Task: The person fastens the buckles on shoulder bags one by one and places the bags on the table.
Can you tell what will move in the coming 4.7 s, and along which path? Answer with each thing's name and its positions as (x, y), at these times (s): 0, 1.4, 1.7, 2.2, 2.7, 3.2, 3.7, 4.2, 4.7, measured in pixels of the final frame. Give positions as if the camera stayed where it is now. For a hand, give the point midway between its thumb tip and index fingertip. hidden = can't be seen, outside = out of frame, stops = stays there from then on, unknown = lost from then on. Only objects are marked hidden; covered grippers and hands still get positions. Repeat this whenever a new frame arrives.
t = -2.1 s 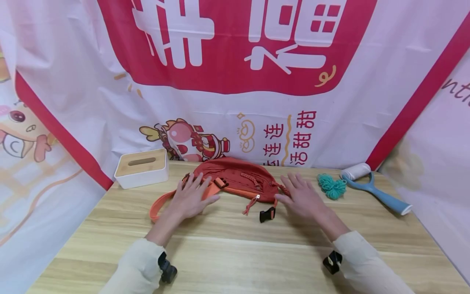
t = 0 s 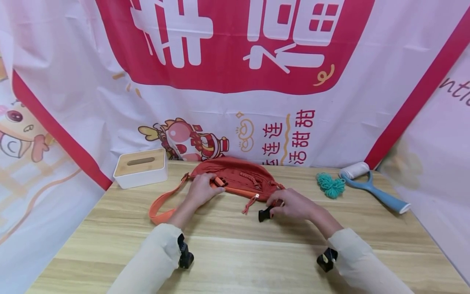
left hand: (218, 182) (221, 182) (222, 183) (223, 184) (225, 188) (230, 193) (236, 198) (240, 199) (243, 198)
right hand: (264, 209) (264, 204) (264, 201) (265, 199) (264, 196) stops

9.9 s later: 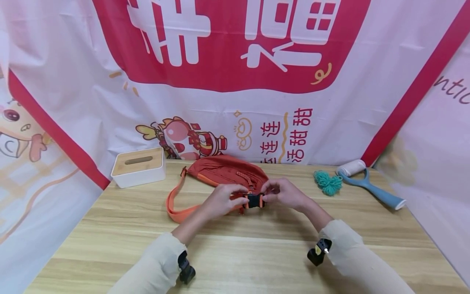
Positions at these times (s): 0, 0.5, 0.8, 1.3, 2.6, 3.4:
left hand: (246, 196) (246, 197) (246, 198) (245, 202) (244, 206) (244, 206)

